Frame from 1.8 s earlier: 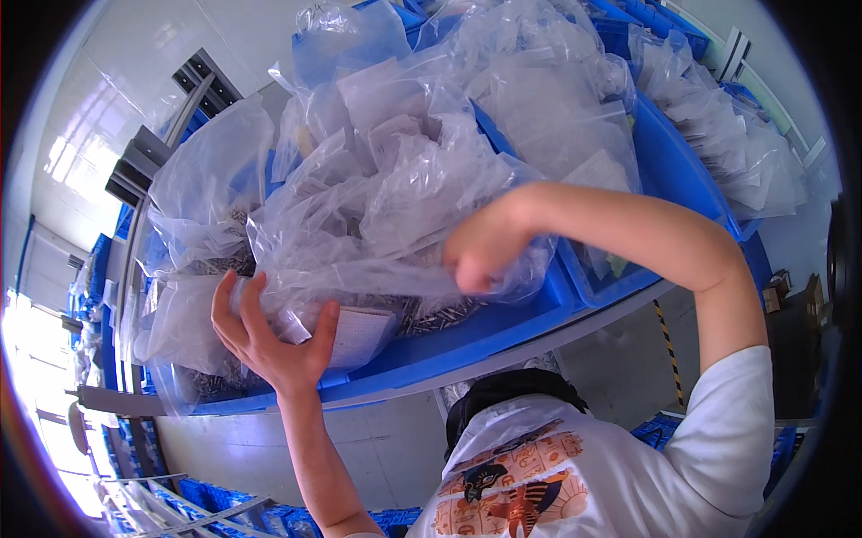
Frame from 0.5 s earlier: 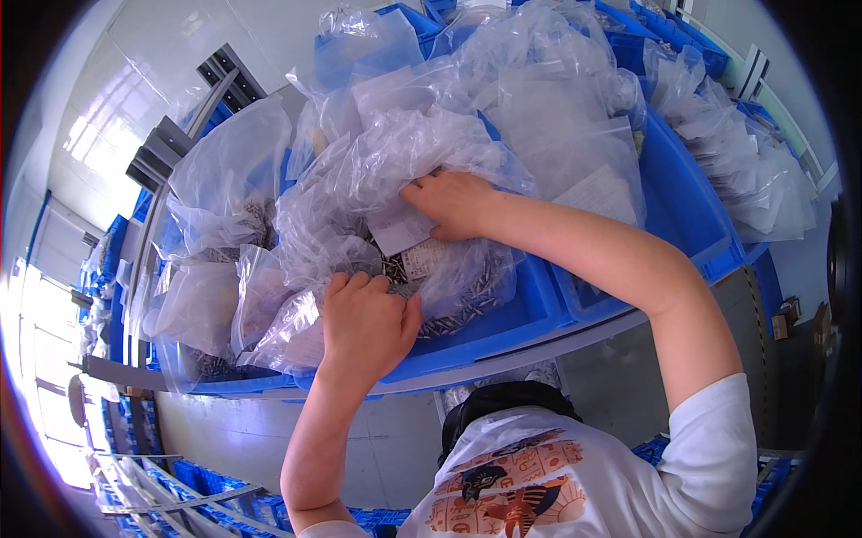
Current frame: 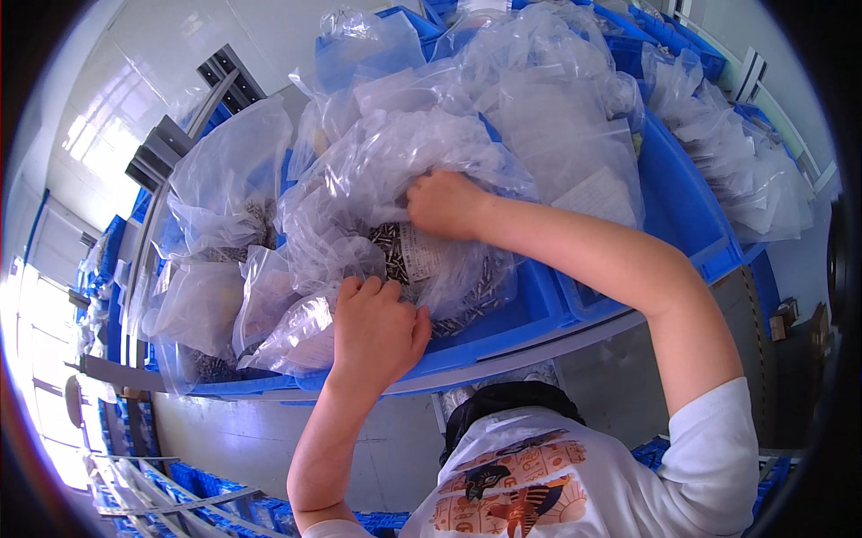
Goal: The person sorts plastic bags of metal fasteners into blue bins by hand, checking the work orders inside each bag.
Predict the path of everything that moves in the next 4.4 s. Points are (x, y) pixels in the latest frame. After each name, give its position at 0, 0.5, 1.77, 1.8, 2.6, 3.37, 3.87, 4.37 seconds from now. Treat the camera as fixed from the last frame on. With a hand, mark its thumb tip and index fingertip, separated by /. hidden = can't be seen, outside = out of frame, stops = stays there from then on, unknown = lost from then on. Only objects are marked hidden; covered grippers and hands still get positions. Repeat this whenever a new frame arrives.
large crumpled clear bag of screws: (411, 235) (439, 205) (439, 205) (439, 205) (439, 205) (439, 205) (440, 216) (432, 206)
folded white work order: (389, 192) (376, 129) (305, 160) (302, 161) (351, 155) (328, 168) (436, 221) hidden
left hand: (420, 312)/(402, 326) (393, 192)/(391, 158) (340, 192)/(317, 185) (333, 191)/(309, 185) (367, 194)/(344, 181) (344, 198)/(340, 181) (408, 259)/(410, 246) (442, 253)/(429, 231)
right hand: (422, 222)/(428, 212) (429, 185)/(408, 169) (481, 177)/(475, 148) (481, 176)/(475, 147) (445, 219)/(443, 135) (458, 211)/(443, 138) (500, 163)/(490, 126) (479, 182)/(507, 79)

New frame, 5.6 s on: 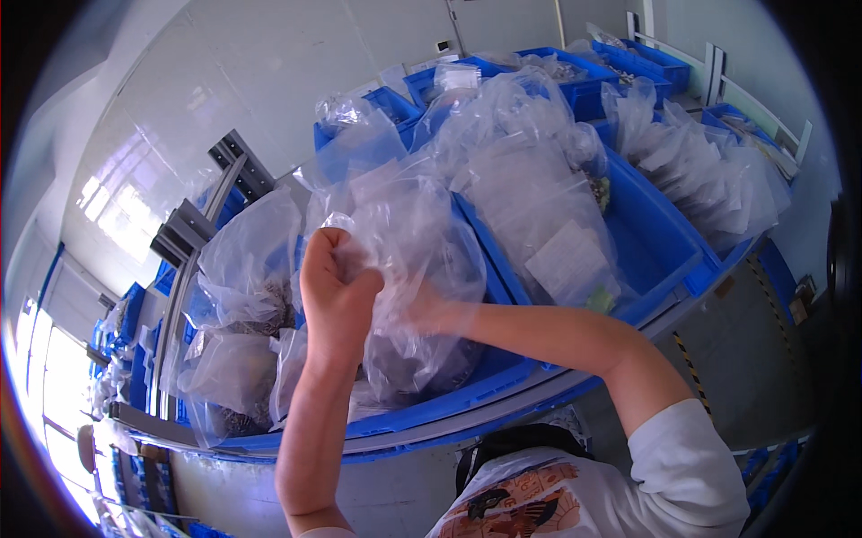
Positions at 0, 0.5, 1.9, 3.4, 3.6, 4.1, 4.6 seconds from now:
large crumpled clear bag of screws: (411, 276) (440, 220) (702, 208) (618, 212) (622, 227) (619, 228) (618, 234)
bunch of clear zip bags of fasteners: (353, 397) (346, 371) (365, 369) (390, 337) stops
left hand: (379, 280)/(355, 239) (399, 383)/(364, 363) (379, 398)/(333, 365) (603, 254)/(590, 221) (549, 224)/(550, 193) (405, 269)/(406, 235) (374, 234)/(357, 196)
right hand: (373, 320)/(362, 289) (415, 265)/(407, 257) (703, 140)/(696, 138) (612, 179)/(604, 156) (619, 192)/(609, 179) (614, 206)/(602, 182) (613, 208)/(601, 183)

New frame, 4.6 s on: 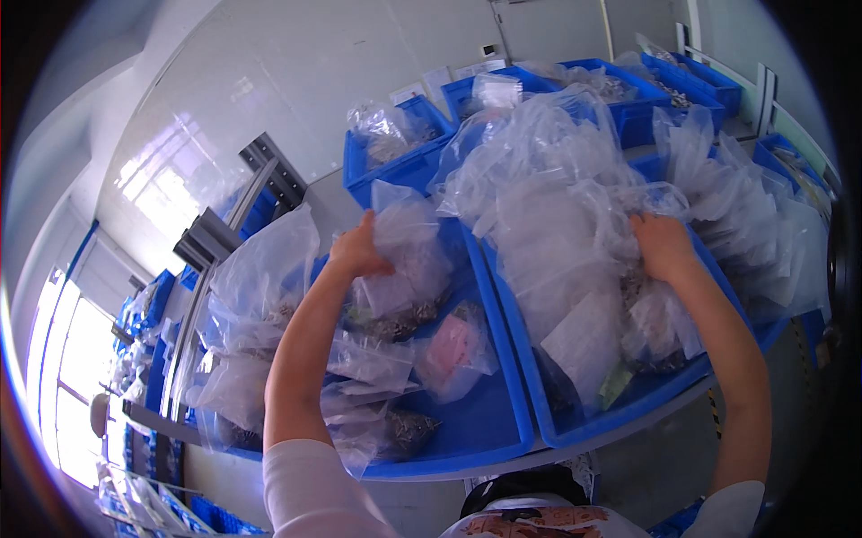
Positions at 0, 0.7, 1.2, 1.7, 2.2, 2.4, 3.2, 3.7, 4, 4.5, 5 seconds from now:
large crumpled clear bag of screws: (653, 289) (655, 292) (643, 287) (651, 289) (725, 258) (757, 258) (378, 235) (370, 261) (375, 267) (413, 280) (403, 291)
zip bag of fasteners with work order and yellow tag: (397, 269) (389, 329) (422, 391) (423, 392) (406, 392) (414, 390) (425, 392) (406, 389) (418, 389) stops
bunch of clear zip bags of fasteners: (370, 417) (370, 417) (400, 443) (411, 441) (406, 442) (401, 434) (405, 436) (396, 438) (398, 454) stops
left hand: (390, 266)/(375, 222) (385, 354)/(389, 334) (409, 497)/(419, 439) (411, 483)/(417, 434) (431, 481)/(412, 431) (447, 483)/(421, 438) (464, 481)/(447, 440) (445, 486)/(433, 421) (362, 409)/(354, 327) (396, 295)/(395, 253) (386, 316)/(372, 265)
right hand: (652, 259)/(642, 229) (653, 255)/(643, 226) (633, 264)/(629, 206) (637, 288)/(662, 240) (695, 273)/(709, 245) (741, 221)/(740, 190) (377, 229)/(360, 202) (386, 253)/(353, 175) (361, 233)/(315, 218) (407, 295)/(404, 250) (410, 310)/(380, 258)

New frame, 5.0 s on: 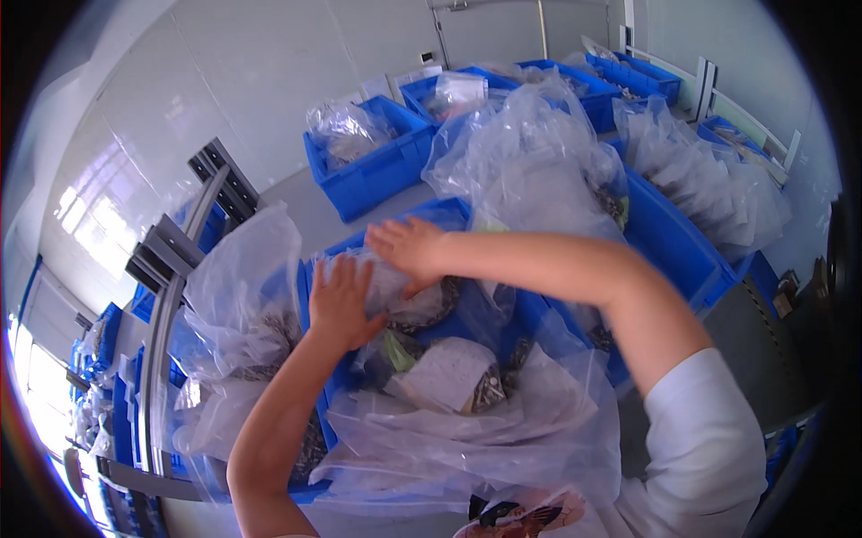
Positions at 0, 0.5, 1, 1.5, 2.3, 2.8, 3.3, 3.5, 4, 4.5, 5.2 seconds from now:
zip bag of fasteners with work order and yellow tag: (451, 377) (451, 377) (451, 377) (451, 377) (451, 377) (464, 361) (435, 299) (409, 263) (391, 260) (415, 278) (407, 278)
large clear bag with work order and green-stamped label: hidden hidden hidden (488, 453) (499, 444) (487, 421) (502, 437) stops
bunch of clear zip bags of fasteners: (465, 444) (465, 444) (465, 444) (429, 442) (452, 445) (452, 447) (475, 461) stops
zip bag with white slip and green tag: (496, 299) (517, 226) (591, 292) (621, 274) stops
left hand: (383, 311)/(361, 259) (428, 307)/(411, 266) (490, 462)/(512, 312) (399, 462)/(353, 372) (428, 482)/(390, 439) (539, 467)/(496, 427) (431, 365)/(383, 314) (366, 386)/(390, 268) (431, 331)/(398, 288) (442, 363)/(422, 306) (432, 350)/(428, 306)
right hand: (407, 302)/(367, 252) (575, 230)/(572, 207) (607, 324)/(595, 283) (516, 461)/(459, 398) (555, 434)/(493, 408) (435, 360)/(404, 340) (421, 246)/(429, 251) (402, 166)/(424, 180) (441, 217)/(427, 186) (466, 358)/(451, 269) (453, 342)/(448, 275)

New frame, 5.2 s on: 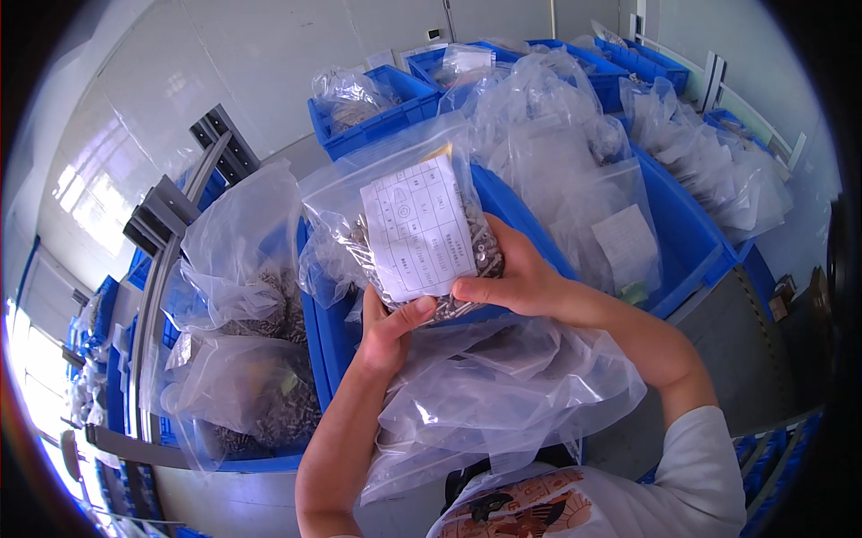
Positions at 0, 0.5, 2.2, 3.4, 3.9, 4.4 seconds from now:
zip bag of fasteners with work order and yellow tag: (407, 229) (459, 246) (458, 229) (443, 254) stops
small zip bag of fasteners with green tag: (396, 308) (396, 308) (396, 308) (418, 208) (450, 219) (443, 230)
left hand: (431, 302)/(427, 261) (478, 313)/(439, 253) (401, 298)/(392, 254) (347, 149)/(334, 134) (432, 280)/(424, 233) (469, 285)/(450, 246)
right hand: (453, 295)/(449, 228) (486, 289)/(457, 221) (460, 205)/(474, 177) (455, 176)/(434, 167) (506, 151)/(459, 171) (501, 152)/(459, 172)

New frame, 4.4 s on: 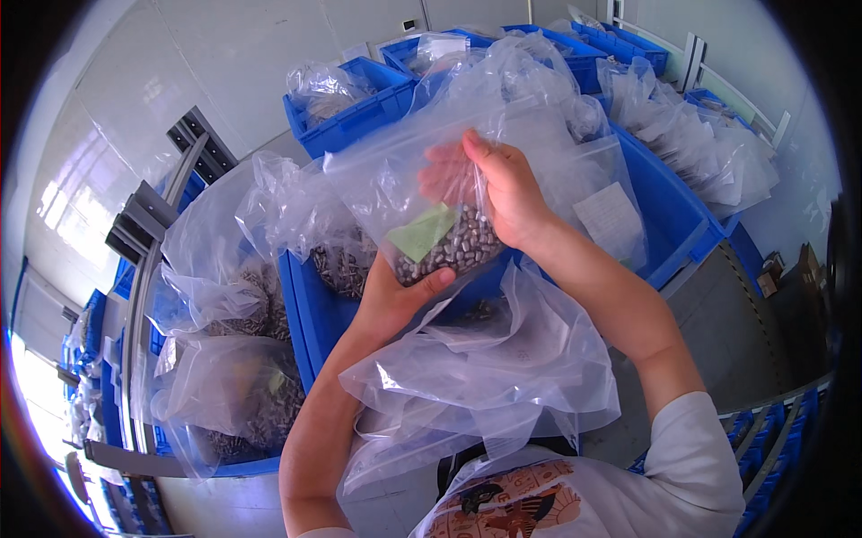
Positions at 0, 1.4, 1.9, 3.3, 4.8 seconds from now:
small zip bag of fasteners with green tag: (420, 215) (455, 243) hidden (453, 263) (453, 263)
small zip bag with folded paper and pink slip: hidden hidden (395, 264) (409, 167) (460, 236)
left hand: (450, 270)/(429, 232) (467, 280)/(438, 255) (388, 272)/(401, 286) (379, 257)/(363, 227) (460, 343)/(463, 339)
right hand: (475, 132)/(433, 156) (422, 192)/(394, 150) (438, 299)/(414, 284) (448, 208)/(443, 195) (458, 293)/(482, 292)

